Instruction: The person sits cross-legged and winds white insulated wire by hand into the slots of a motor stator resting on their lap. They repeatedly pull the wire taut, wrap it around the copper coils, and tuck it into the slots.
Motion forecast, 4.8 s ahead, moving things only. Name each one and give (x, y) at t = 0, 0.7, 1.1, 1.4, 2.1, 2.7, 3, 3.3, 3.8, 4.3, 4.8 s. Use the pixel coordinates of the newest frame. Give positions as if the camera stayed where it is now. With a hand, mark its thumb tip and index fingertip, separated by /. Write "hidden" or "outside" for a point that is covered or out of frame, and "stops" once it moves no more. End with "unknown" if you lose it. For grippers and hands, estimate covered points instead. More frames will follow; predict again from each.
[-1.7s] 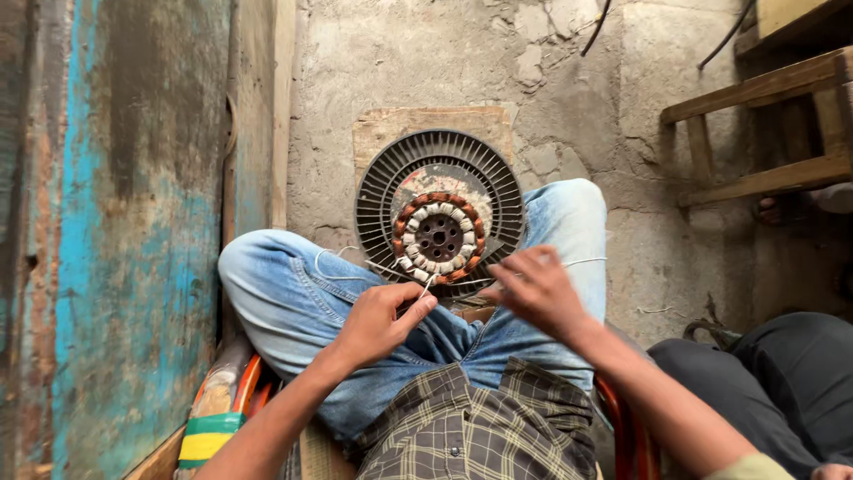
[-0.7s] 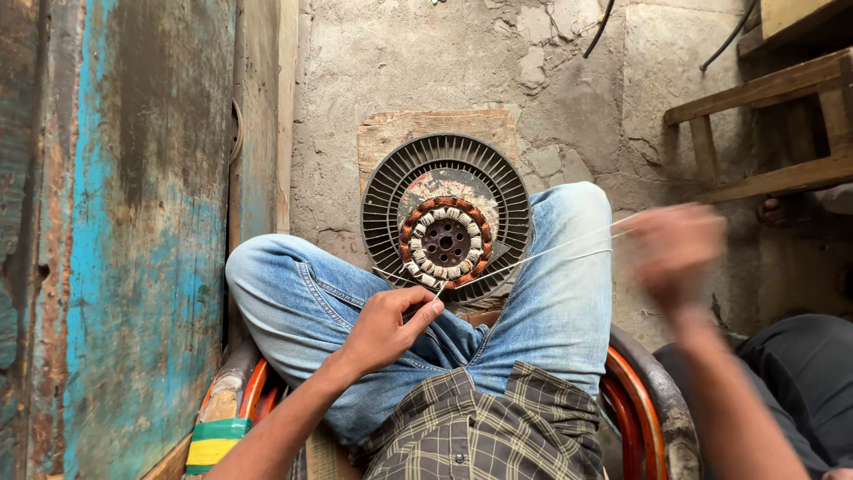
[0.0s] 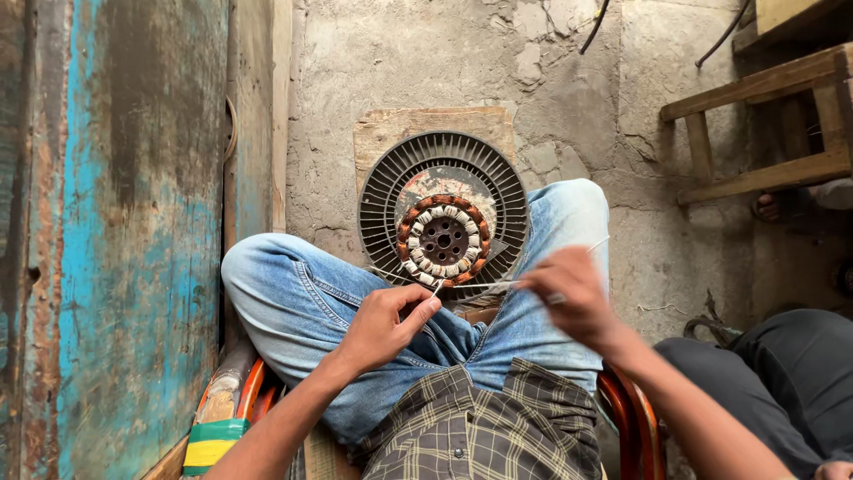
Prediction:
white insulated wire: (493, 284) (456, 311) (610, 242) (546, 245) (585, 245) (581, 294) (523, 287) (444, 284) (447, 259) (439, 259) (441, 253)
left hand: (436, 304)/(433, 304) (434, 298)/(433, 297) (435, 300)/(433, 297) (436, 296)/(434, 295) (438, 298)/(435, 297) (445, 300)/(444, 303) (432, 287)/(445, 300) (420, 279)/(424, 261) (427, 286)/(429, 263) (428, 286)/(431, 272) (432, 292)/(442, 269)
right hand: (524, 281)/(528, 282) (476, 330)/(478, 324) (720, 199)/(716, 189) (477, 297)/(481, 280) (522, 277)/(534, 259) (687, 221)/(688, 230) (462, 314)/(447, 296) (461, 305)/(451, 291) (454, 292)/(448, 287) (451, 259)/(449, 257) (448, 264)/(454, 255)

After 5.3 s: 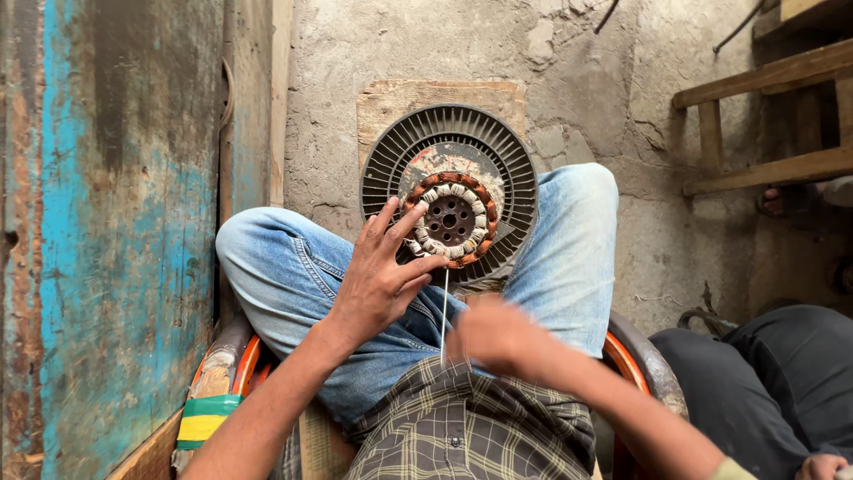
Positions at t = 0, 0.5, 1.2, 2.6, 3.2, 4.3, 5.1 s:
white insulated wire: (444, 313) (454, 301) (449, 308) (490, 312) (483, 305) (448, 322) (444, 330)
left hand: (427, 281)/(444, 262) (429, 278)/(443, 260) (437, 281)/(450, 264) (465, 336)/(476, 310) (434, 277)/(449, 263) (427, 267)/(446, 256) (419, 267)/(440, 260)
right hand: (461, 373)/(480, 364) (448, 297)/(455, 287) (449, 335)/(443, 330) (505, 317)/(510, 317) (488, 322)/(490, 316) (436, 424)/(451, 425) (449, 458)/(475, 446)

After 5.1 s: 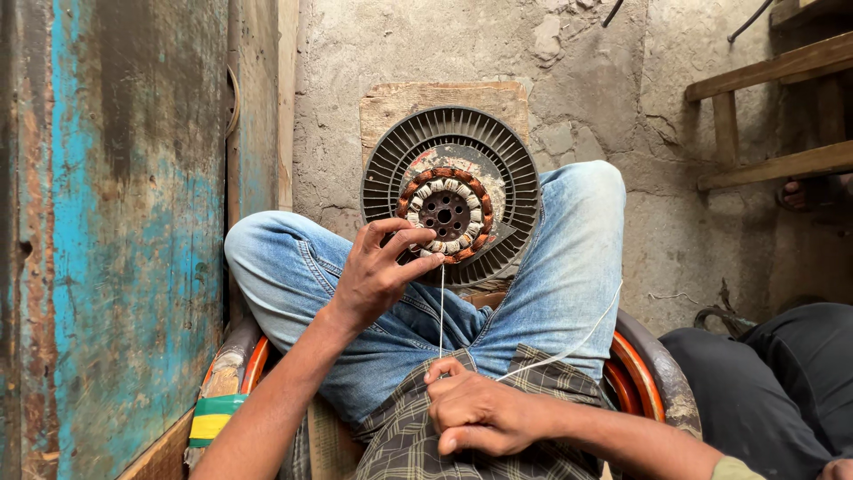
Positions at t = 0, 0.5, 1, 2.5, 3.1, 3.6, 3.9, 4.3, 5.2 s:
white insulated wire: (441, 327) (444, 331) (487, 305) (408, 187) (376, 258) (421, 225) (375, 240) (450, 221) (471, 223)
left hand: (418, 264)/(438, 257) (435, 307)/(455, 296) (448, 357)/(453, 303) (214, 198)/(209, 179) (347, 259)/(357, 245) (345, 247)/(329, 212) (327, 251)/(338, 247) (363, 249)/(339, 209) (420, 294)/(420, 259)
right hand: (445, 453)/(472, 442) (444, 449)/(461, 439) (506, 316)/(505, 321) (617, 184)/(627, 182) (405, 251)/(406, 244) (456, 227)/(451, 223) (414, 241)/(415, 235) (481, 224)/(472, 222) (424, 293)/(432, 279)

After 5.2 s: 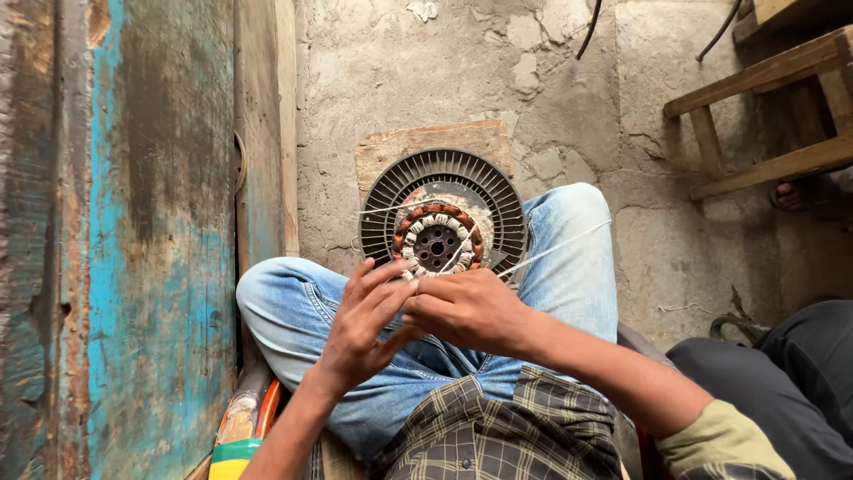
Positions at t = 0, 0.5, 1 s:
white insulated wire: (460, 251) (364, 228) (388, 247)
left hand: (419, 322)/(415, 289) (279, 259)/(239, 236) (242, 275)/(257, 263)
right hand: (422, 322)/(429, 307) (560, 209)/(553, 205) (513, 253)/(511, 244)

